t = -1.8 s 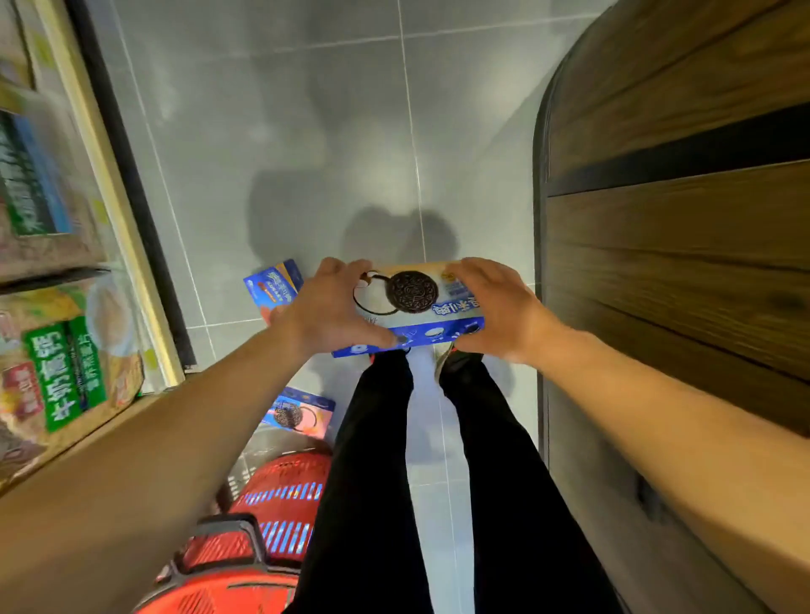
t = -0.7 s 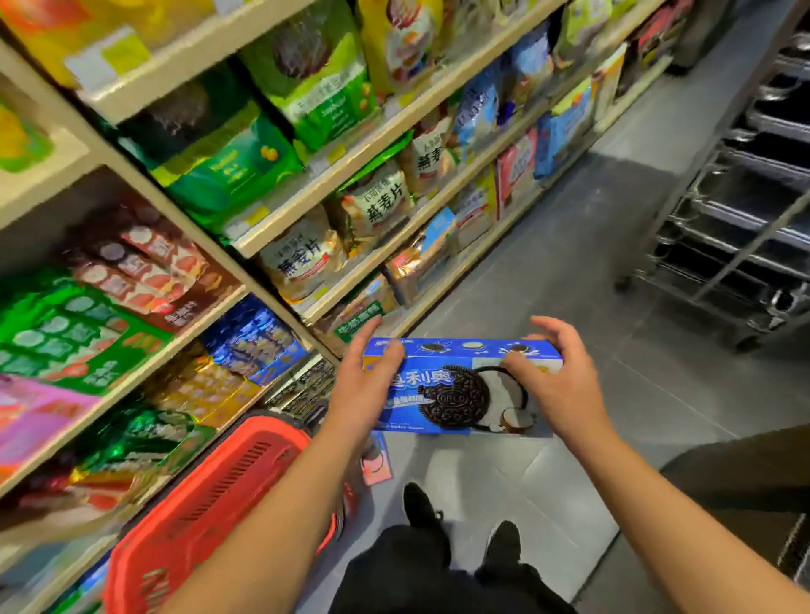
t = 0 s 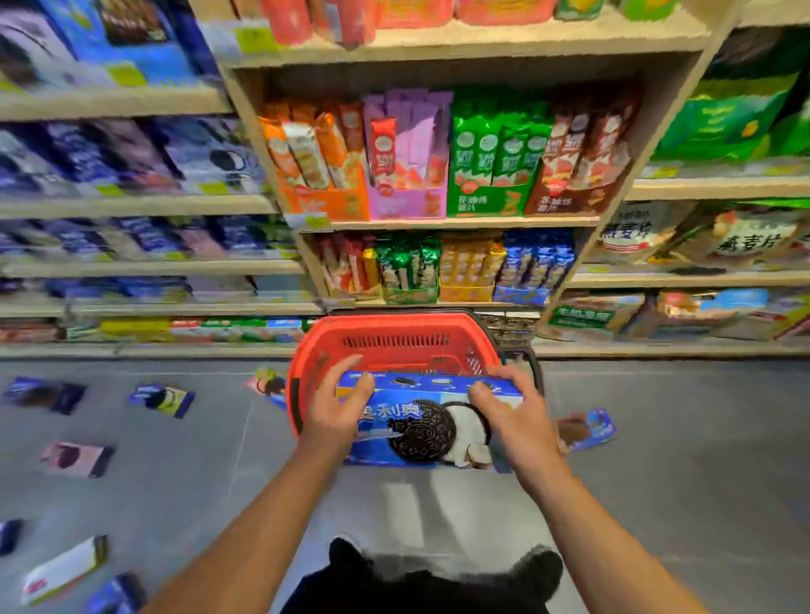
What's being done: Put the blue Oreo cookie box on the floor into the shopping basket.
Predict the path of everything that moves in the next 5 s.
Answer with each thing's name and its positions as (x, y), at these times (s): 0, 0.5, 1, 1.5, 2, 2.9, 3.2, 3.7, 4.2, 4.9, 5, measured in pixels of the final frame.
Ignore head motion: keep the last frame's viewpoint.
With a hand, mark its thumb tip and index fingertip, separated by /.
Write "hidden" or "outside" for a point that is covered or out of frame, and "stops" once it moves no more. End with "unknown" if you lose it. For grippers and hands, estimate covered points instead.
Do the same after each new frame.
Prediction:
blue and white coconut Oreo box: (428, 420) (308, 387) (309, 347) (337, 361) (356, 392) (383, 405) stops
left hand: (371, 378)/(366, 361) (269, 344)/(268, 334) (291, 306)/(288, 307) (342, 331)/(345, 330) (362, 370)/(370, 363) (376, 396)/(390, 379) (360, 385)/(377, 371) (370, 358)/(391, 340) (487, 479)/(520, 420) (669, 408)/(660, 359) (688, 393)/(666, 347)
right hand: (467, 386)/(478, 375) (344, 357)/(359, 354) (346, 326)/(357, 332) (366, 359)/(375, 376) (377, 403)/(382, 417) (378, 422)/(400, 435) (366, 407)/(392, 419) (405, 427)/(449, 439) (520, 564)/(596, 565) (732, 476)/(784, 440) (744, 452)/(785, 412)

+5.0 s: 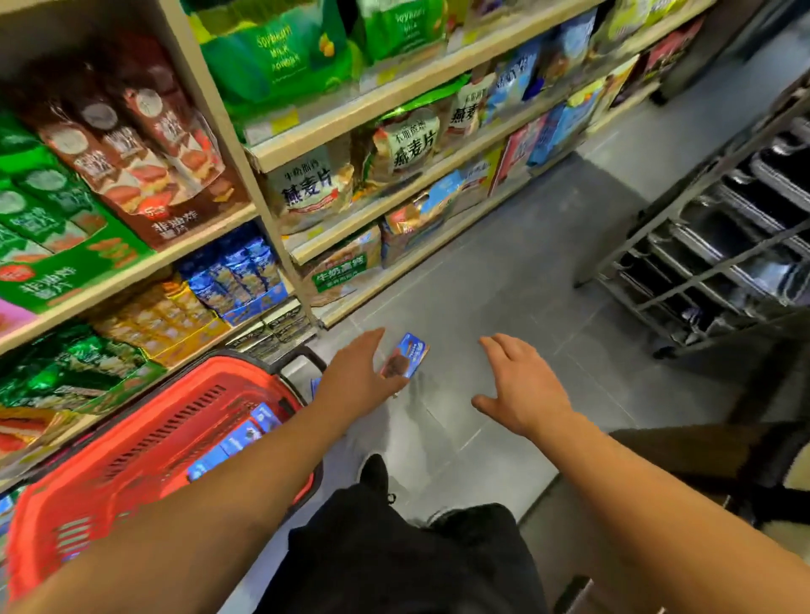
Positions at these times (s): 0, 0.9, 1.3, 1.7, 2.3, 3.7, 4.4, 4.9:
blue and brown chocolate Oreo box: (405, 358) (405, 358) (405, 358) (401, 361) (419, 340) (479, 471) outside outside
left hand: (409, 374)/(379, 326) (444, 332)/(406, 329) (422, 357)/(386, 352) (414, 379)/(378, 368) (431, 356)/(392, 349) (530, 524)/(426, 565) outside outside
right hand: (470, 396)/(482, 334) (474, 299)/(446, 277) (437, 339)/(415, 319) (422, 358)/(397, 336) (446, 333)/(411, 313) (502, 434)/(420, 406) outside outside

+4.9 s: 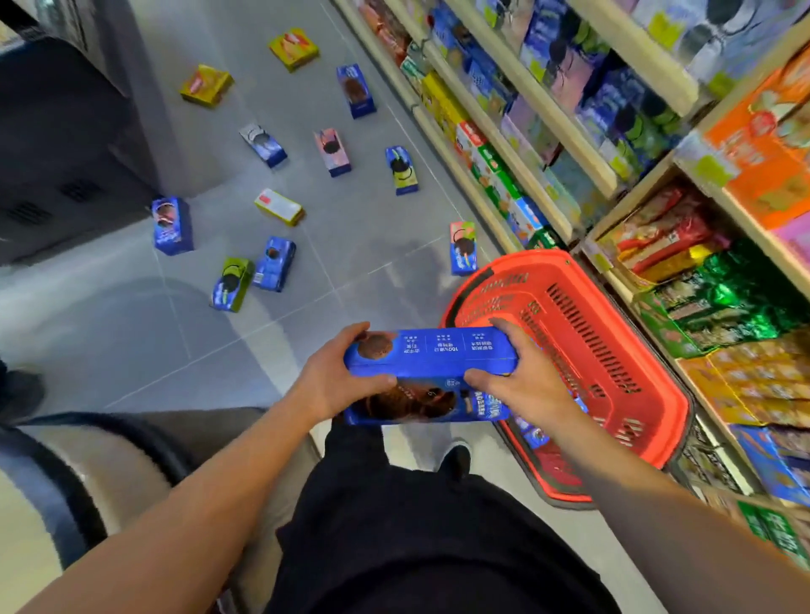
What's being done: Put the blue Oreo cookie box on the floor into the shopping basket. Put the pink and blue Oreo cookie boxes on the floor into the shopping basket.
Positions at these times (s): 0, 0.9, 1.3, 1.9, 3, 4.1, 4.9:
blue and brown chocolate Oreo box: (430, 373) (524, 264) (555, 294) (518, 324) (500, 344) stops
left hand: (392, 381)/(369, 324) (501, 238)/(532, 217) (540, 264)/(585, 264) (517, 299)/(549, 318) (517, 310)/(544, 320) (416, 64)/(454, 45) (441, 179)/(466, 169)
right hand: (464, 375)/(485, 323) (519, 293)/(575, 306) (526, 314)/(571, 345) (497, 318)/(504, 351) (493, 317)/(510, 356) (405, 120)/(457, 133) (442, 209)/(470, 224)

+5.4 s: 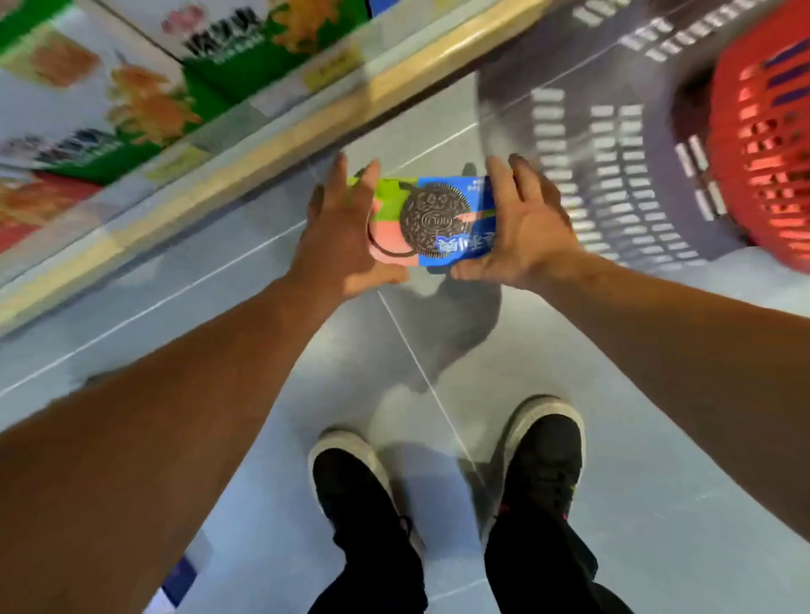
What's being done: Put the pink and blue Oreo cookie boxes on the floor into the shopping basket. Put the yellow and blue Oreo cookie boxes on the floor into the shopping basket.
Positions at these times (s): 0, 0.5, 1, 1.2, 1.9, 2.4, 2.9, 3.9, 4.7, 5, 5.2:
pink, green and blue Oreo box: (430, 220) (467, 313) hidden hidden hidden hidden hidden outside outside stops
left hand: (413, 279)/(370, 169) (432, 397)/(393, 251) unknown
right hand: (448, 271)/(494, 156) (502, 399)/(541, 246) unknown

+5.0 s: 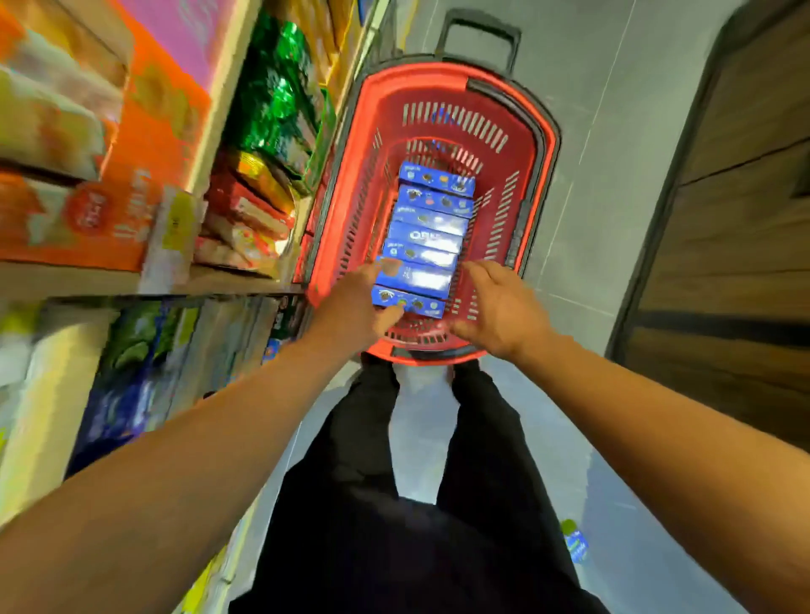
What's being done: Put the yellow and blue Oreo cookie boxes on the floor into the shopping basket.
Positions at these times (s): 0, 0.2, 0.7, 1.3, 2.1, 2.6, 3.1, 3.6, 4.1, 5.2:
yellow and blue Oreo box: (309, 513) (309, 513) (309, 513) (309, 513) (309, 513) (309, 513) (307, 516) (299, 607) outside outside
left hand: (397, 312)/(386, 271) (410, 354)/(386, 308) (385, 603)/(302, 587) outside outside (325, 554)/(290, 560) (322, 524)/(285, 523) outside outside outside
right hand: (449, 326)/(467, 264) (462, 355)/(470, 275) (457, 529)/(401, 453) outside outside (324, 533)/(299, 512) (329, 509)/(295, 498) (324, 593)/(276, 588) outside outside

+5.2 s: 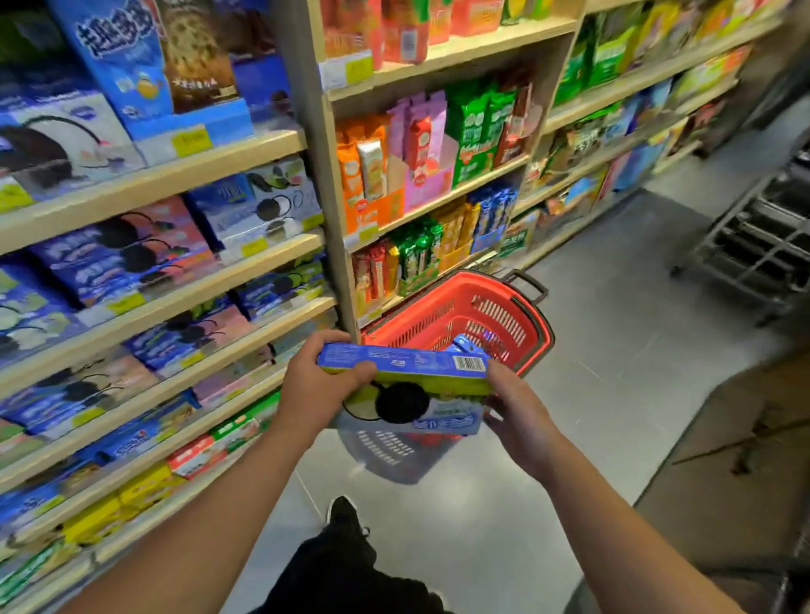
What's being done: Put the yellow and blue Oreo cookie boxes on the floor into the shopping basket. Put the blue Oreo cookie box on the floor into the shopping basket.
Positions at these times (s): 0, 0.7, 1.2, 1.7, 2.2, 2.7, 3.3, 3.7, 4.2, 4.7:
yellow and blue Oreo box: (405, 387) (450, 293) (472, 303) (478, 332) (482, 335) (485, 326) (485, 326) (485, 326) hidden hidden
left hand: (370, 369)/(352, 344) (430, 275)/(417, 274) (459, 292)/(448, 292) (463, 328)/(454, 316) (470, 334)/(464, 317) (457, 309)/(455, 296) (443, 337)/(417, 324) (418, 446)/(362, 472) outside outside
right hand: (477, 364)/(462, 362) (482, 291)/(497, 278) (492, 311)/(500, 309) (492, 346)/(500, 344) (485, 350)/(508, 351) (479, 333)/(502, 316) (473, 343)/(467, 318) (440, 419)/(391, 385) outside outside

